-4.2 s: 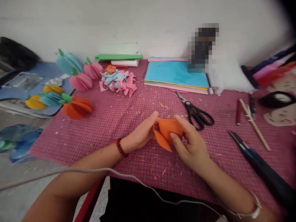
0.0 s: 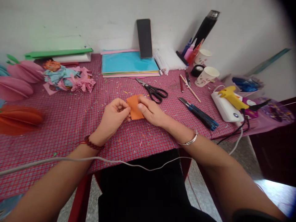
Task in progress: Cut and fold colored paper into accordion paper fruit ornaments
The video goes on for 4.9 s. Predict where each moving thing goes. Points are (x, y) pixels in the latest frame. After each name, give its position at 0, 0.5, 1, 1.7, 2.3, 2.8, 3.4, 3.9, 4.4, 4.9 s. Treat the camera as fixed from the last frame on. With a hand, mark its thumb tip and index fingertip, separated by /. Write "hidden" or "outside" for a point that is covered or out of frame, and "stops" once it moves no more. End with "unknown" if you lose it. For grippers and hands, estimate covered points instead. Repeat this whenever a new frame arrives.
small orange paper squares: (136, 107) (133, 101) (134, 104) (134, 102) (132, 103) (117, 85) (120, 66) stops
left hand: (132, 108)/(128, 108) (132, 110)/(129, 102) (127, 106)/(127, 109) (127, 108)/(124, 112) (126, 105)/(127, 110) (115, 85)/(111, 88) (104, 50)/(102, 50) (122, 109)/(120, 108) (135, 100)/(130, 97) (134, 105)/(129, 102)
right hand: (137, 105)/(133, 107) (139, 104)/(138, 105) (137, 107)/(139, 109) (138, 104)/(135, 100) (136, 102)/(136, 105) (134, 105)/(132, 105) (135, 111)/(131, 111) (134, 111)/(131, 112) (138, 105)/(133, 102) (137, 104)/(134, 106)

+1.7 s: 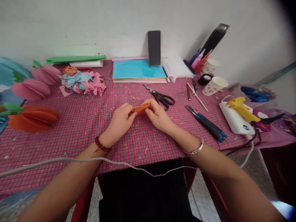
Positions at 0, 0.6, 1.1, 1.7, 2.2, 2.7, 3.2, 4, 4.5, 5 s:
small orange paper squares: (142, 108) (139, 109) (127, 92) (130, 73) stops
left hand: (134, 113)/(131, 117) (134, 111)/(134, 115) (125, 92)/(121, 94) (116, 58)/(114, 58) (130, 115)/(129, 113) (144, 107)/(139, 103) (142, 111)/(137, 108) (142, 114)/(146, 108) (143, 116)/(149, 113) (143, 112)/(143, 118)
right hand: (146, 110)/(143, 107) (144, 108)/(143, 111) (142, 111)/(140, 111) (142, 117)/(138, 116) (141, 116)/(138, 117) (145, 111)/(141, 108) (145, 110)/(141, 112) (145, 111)/(148, 113) (145, 110)/(146, 114) (144, 111)/(142, 116)

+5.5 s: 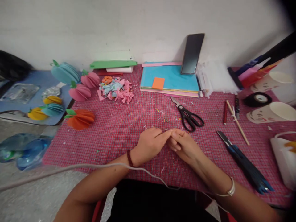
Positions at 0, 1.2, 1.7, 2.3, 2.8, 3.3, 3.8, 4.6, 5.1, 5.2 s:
black-handled scissors: (186, 113) (186, 113) (184, 112) (184, 113) (187, 113) (194, 115) (195, 114) (214, 110) (215, 111) (216, 111)
left hand: (167, 138)/(171, 132) (164, 147)/(161, 155) unknown
right hand: (172, 132)/(174, 140) (163, 169)/(170, 179) (187, 123)/(185, 124) (188, 121)/(189, 116) (193, 122)/(193, 118) (200, 123)/(199, 120) (201, 123)/(200, 119) (221, 117)/(221, 115) (223, 117)/(223, 115) (223, 116)/(223, 115)

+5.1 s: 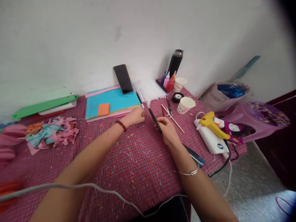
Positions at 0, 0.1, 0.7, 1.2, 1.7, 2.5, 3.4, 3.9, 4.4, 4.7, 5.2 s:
black-handled scissors: (154, 118) (155, 118) (149, 123) (144, 126) (142, 126) (144, 127) (144, 126) (145, 125) (146, 125) (146, 125) (141, 128)
folded green paper: (45, 106) (45, 106) (45, 106) (45, 106) (45, 106) (45, 106) (45, 106) (44, 105) (41, 100) (49, 98) (42, 106)
left hand: (142, 117)/(142, 119) (145, 119)/(146, 120) (101, 122)/(99, 124) (106, 171)/(105, 172) (117, 147)/(119, 147) (77, 137)/(78, 140) (70, 114)/(71, 114) (57, 106)/(61, 104) (38, 100)/(37, 102) (50, 103)/(46, 103) (55, 97)/(54, 101)
right hand: (156, 123)/(157, 121) (156, 122)/(157, 121) (152, 126)/(154, 123) (150, 131)/(149, 128) (149, 131)/(148, 129) (149, 131)/(149, 129) (148, 132)/(149, 129) (150, 131)/(150, 129) (150, 131)/(151, 129) (150, 132)/(151, 129) (146, 133)/(145, 131)

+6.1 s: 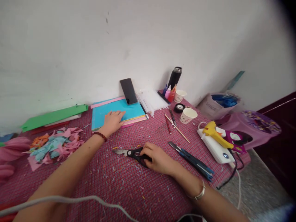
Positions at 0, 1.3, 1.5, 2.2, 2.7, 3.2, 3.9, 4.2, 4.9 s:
small orange paper squares: (110, 121) (110, 121) (110, 121) (110, 121) (107, 120) (117, 114) (114, 112) stops
black-handled scissors: (135, 154) (148, 140) (143, 149) stops
left hand: (124, 121)/(126, 113) (97, 167)/(96, 177) (98, 143)/(98, 146) (100, 128)/(100, 122) (99, 126)/(101, 123) (98, 123)/(100, 122) (102, 121)/(106, 118) (109, 125)/(106, 117) (102, 122)/(105, 122)
right hand: (146, 159)/(140, 157) (152, 147)/(149, 144) (148, 151)/(144, 149) (114, 130)/(106, 116) (110, 124)/(104, 118) (122, 115)/(118, 113) (127, 128)/(123, 127) (129, 127)/(126, 125) (132, 126)/(127, 123)

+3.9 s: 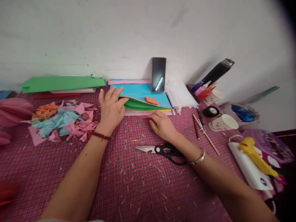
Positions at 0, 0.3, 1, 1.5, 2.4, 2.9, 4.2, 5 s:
left hand: (125, 104)/(128, 102) (131, 111)/(130, 100) (124, 105)/(127, 106) (129, 112)/(131, 101) (128, 107)/(130, 111) (131, 109)/(131, 107) (129, 101)/(128, 103) (137, 98)/(134, 102)
right hand: (152, 120)/(146, 117) (153, 119)/(148, 116) (155, 119)/(149, 114) (156, 117)/(152, 110) (156, 120)/(151, 117) (157, 119)/(154, 110) (142, 100)/(138, 104) (141, 106)/(138, 104)

